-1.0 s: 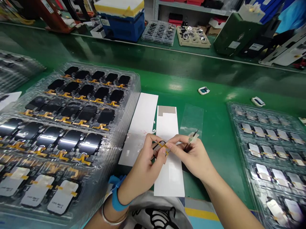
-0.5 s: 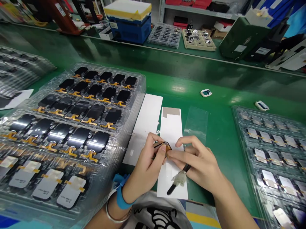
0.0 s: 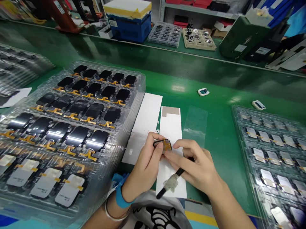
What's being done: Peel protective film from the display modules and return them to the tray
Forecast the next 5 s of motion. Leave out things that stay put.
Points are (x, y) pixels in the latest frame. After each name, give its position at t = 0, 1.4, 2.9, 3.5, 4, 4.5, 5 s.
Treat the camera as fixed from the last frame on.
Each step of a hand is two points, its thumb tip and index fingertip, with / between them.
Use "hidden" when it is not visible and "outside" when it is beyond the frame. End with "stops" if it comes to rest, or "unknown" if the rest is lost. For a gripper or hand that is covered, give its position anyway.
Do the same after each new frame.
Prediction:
black tweezers wrapped with tape: (174, 179) (201, 146) (196, 150) (196, 149) (196, 149) (190, 106) (186, 108)
display module with orange flex cable: (162, 145) (163, 150) (162, 145) (163, 145) (163, 146) (169, 146) (171, 147)
left hand: (160, 142)/(164, 144) (161, 143)/(162, 143) (165, 145)/(167, 143) (167, 146)/(167, 143) (167, 147)/(167, 143) (171, 149)/(173, 145) (171, 150)/(174, 151)
right hand: (175, 155)/(168, 155) (178, 144)/(176, 145) (168, 145)/(169, 151) (170, 144)/(172, 152) (170, 144)/(171, 152) (177, 103)/(177, 111) (169, 107)/(174, 110)

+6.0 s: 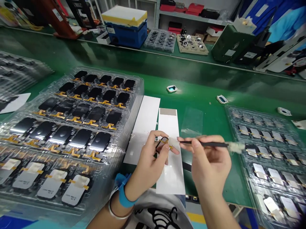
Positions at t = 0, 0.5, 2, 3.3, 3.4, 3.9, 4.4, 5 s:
black tweezers wrapped with tape: (215, 144) (212, 154) hidden (210, 141) (215, 132) (188, 161) (178, 162) (182, 148)
display module with orange flex cable: (162, 144) (166, 147) hidden hidden hidden outside hidden hidden
display module with orange flex cable: (22, 125) (22, 125) (22, 125) (14, 130) (59, 199) (162, 146) (160, 144) (158, 144)
small grey adhesive patch: (173, 140) (169, 145) hidden hidden hidden hidden hidden hidden
left hand: (169, 143)/(167, 140) (165, 142)/(166, 141) (139, 221)/(139, 223) (24, 139)/(43, 109) (78, 179)/(101, 145) (168, 144)/(169, 147) (166, 142)/(168, 145) (163, 142)/(164, 144)
right hand: (194, 139)/(201, 141) (188, 147)/(195, 150) unknown

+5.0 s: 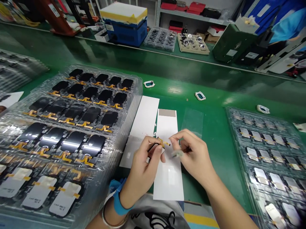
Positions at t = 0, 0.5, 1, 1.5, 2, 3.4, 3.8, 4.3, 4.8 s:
black tweezers wrapped with tape: (181, 152) (188, 140) (184, 150) (188, 148) (198, 110) (206, 112) (194, 108) (189, 106) (214, 157)
display module with orange flex cable: (155, 148) (159, 151) (159, 151) (159, 151) (169, 150) (168, 147) (169, 148) (168, 148) (163, 152)
small grey adhesive patch: hidden hidden hidden hidden (174, 113) (179, 116) (176, 116) (174, 117) (171, 150)
left hand: (161, 146)/(162, 148) (163, 147)/(161, 149) (162, 148)/(161, 147) (165, 149)/(162, 148) (170, 151)/(173, 147) (170, 150)/(173, 145) (169, 150)/(173, 147) (169, 149)/(173, 147) (162, 143)/(164, 145)
right hand: (171, 141)/(171, 145) (165, 145)/(165, 154) (166, 149)/(164, 150) (164, 147)/(164, 152) (187, 111)/(181, 118) (184, 116)/(189, 116) (177, 114)/(179, 115) (177, 114)/(181, 113) (192, 151)/(199, 151)

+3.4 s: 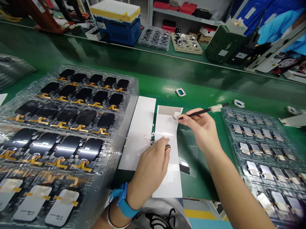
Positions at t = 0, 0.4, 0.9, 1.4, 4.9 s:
black tweezers wrapped with tape: (202, 111) (191, 108) (185, 105) (211, 154) hidden
small grey adhesive patch: (176, 116) (173, 116) (171, 116) (170, 149) hidden
left hand: (168, 149)/(171, 144) (168, 149)/(171, 146) (168, 149)/(171, 146) (161, 143)/(162, 145) outside/(6, 133)
right hand: (181, 116)/(186, 115) (174, 114)/(176, 114) (175, 114)/(177, 113) (190, 150)/(197, 149) unknown

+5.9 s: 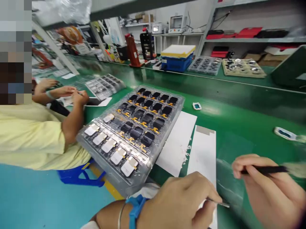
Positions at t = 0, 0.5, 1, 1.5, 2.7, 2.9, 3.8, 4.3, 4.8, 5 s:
black tweezers wrapped with tape: (270, 170) (219, 183) (208, 184) (215, 151) (220, 156) (219, 157) (246, 145) (237, 131) (234, 132) (234, 132)
display module with orange flex cable: (218, 202) (199, 161) (196, 162) (193, 161) (197, 163) (197, 164) (201, 165) stops
left hand: (205, 198)/(219, 199) (206, 162)/(207, 163) (203, 163)/(205, 165) (197, 159)/(197, 161) (200, 160)/(197, 161) (198, 160)/(198, 161) (203, 166)/(203, 165) (205, 169)/(208, 168) stops
right hand: (249, 169)/(245, 175) (213, 167)/(210, 164) (215, 170)/(205, 162) (204, 152)/(208, 159) (206, 160)/(204, 168) (204, 160)/(202, 167) (239, 143)/(225, 150) (219, 128)/(223, 131) (217, 130)/(219, 132) (218, 130)/(221, 133)

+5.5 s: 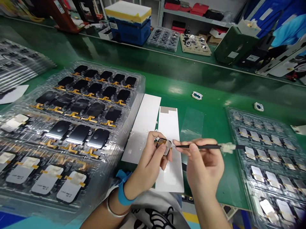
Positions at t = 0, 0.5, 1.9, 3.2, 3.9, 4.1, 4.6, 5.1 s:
black tweezers wrapped with tape: (210, 147) (202, 147) (200, 147) (198, 147) (198, 147) (198, 147) (201, 150) (203, 151)
small grey adhesive patch: (169, 144) (166, 148) stops
right hand: (191, 143)/(195, 144) (185, 146)/(189, 147) (185, 146)/(189, 147) (185, 146)/(189, 147) (184, 145)/(188, 146) (184, 146)/(189, 146) (186, 147)/(190, 148) (186, 148)/(190, 149)

